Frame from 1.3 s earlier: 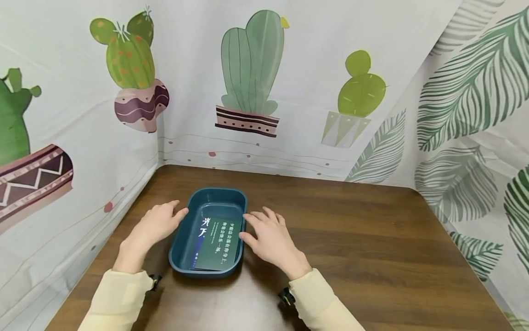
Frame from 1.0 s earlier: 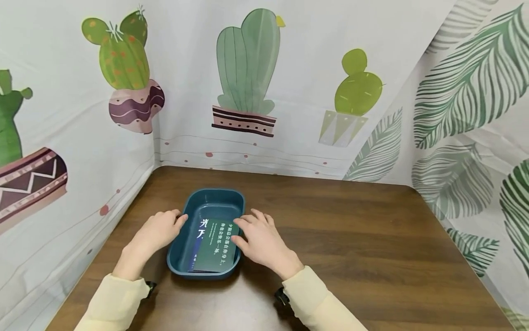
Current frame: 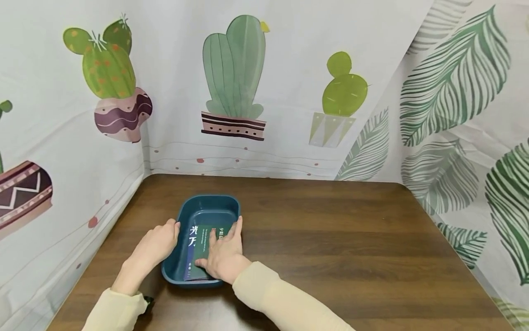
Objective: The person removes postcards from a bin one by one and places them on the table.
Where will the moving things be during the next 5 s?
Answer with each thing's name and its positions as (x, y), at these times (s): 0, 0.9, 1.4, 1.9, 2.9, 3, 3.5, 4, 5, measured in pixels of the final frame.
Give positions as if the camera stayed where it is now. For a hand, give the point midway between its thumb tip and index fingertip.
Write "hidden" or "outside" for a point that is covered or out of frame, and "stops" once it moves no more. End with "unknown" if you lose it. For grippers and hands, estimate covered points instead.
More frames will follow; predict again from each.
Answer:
green postcard with two long lines of white text: (207, 251) (199, 250) (203, 240) (208, 232) (266, 223) (269, 225) (270, 232) (260, 237) (259, 237)
right hand: (198, 245) (203, 234) (205, 228) (212, 222) (269, 214) (272, 216) (272, 222) (264, 229) (263, 231)

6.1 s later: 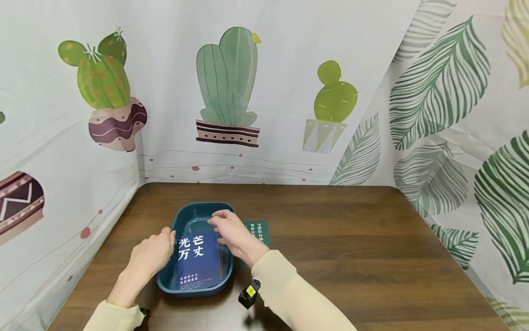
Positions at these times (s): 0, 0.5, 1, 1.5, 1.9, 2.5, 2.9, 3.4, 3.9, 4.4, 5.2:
blue postcard with four large characters 光芒万丈: (199, 259) (199, 260) (194, 259) (196, 252) (197, 240) (205, 231) (245, 225) (275, 230) (272, 237) (269, 242) (266, 244)
right hand: (205, 217) (208, 226) (206, 232) (211, 227) (203, 222) (209, 210) (246, 209) (274, 216) (272, 223) (268, 227) (268, 231)

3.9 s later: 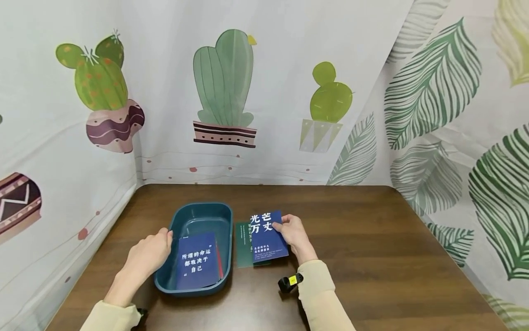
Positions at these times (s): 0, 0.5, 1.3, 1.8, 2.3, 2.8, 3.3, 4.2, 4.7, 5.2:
blue postcard with a three-line quote: (197, 261) (197, 261) (197, 261) (197, 261) (197, 261) (197, 261) (196, 263) (197, 258) (200, 242) (235, 225)
right hand: (270, 222) (266, 227) (266, 230) (267, 223) (246, 221) (195, 237) (196, 239) (194, 235) (199, 225) (233, 208)

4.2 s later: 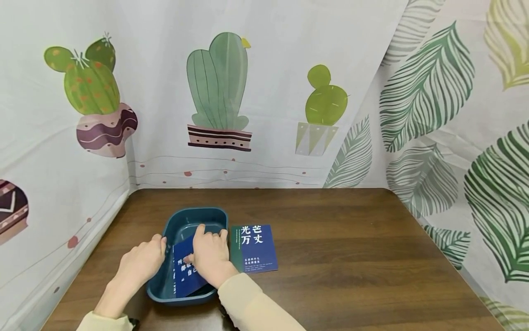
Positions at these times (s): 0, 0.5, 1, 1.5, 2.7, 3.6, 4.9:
blue postcard with a three-line quote: (191, 265) (194, 248) (229, 230) (270, 227) (265, 244) stops
right hand: (188, 241) (193, 230) (228, 213) (269, 214) (268, 230) (270, 234) (257, 224)

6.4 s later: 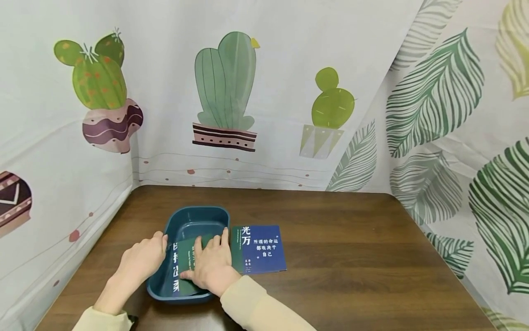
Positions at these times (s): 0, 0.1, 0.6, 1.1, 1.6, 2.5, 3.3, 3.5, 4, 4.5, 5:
green postcard with short centered white text: (191, 264) (189, 264) (191, 260) (197, 238) (231, 219) (273, 238) (272, 245) stops
right hand: (184, 254) (185, 254) (194, 246) (200, 228) (231, 213) (276, 227) (274, 230) (274, 231) (275, 235) (277, 232) (268, 218)

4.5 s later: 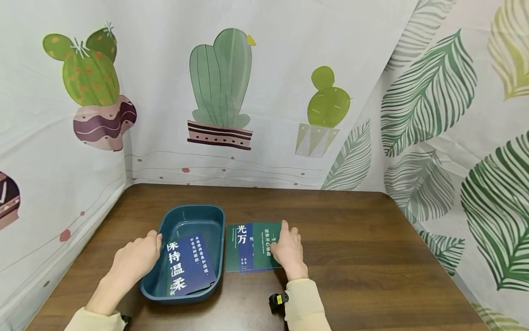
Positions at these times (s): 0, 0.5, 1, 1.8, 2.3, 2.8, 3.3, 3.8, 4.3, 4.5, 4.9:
blue postcard with large characters 保持温柔: (188, 263) (188, 263) (188, 263) (189, 264) (186, 266) (179, 265) (179, 259) (184, 242) (190, 239) (200, 236) (243, 220)
right hand: (273, 231) (264, 217) (222, 222) (191, 224) (191, 230) (192, 234) (189, 235) (189, 232) (198, 227) (210, 225) (251, 217)

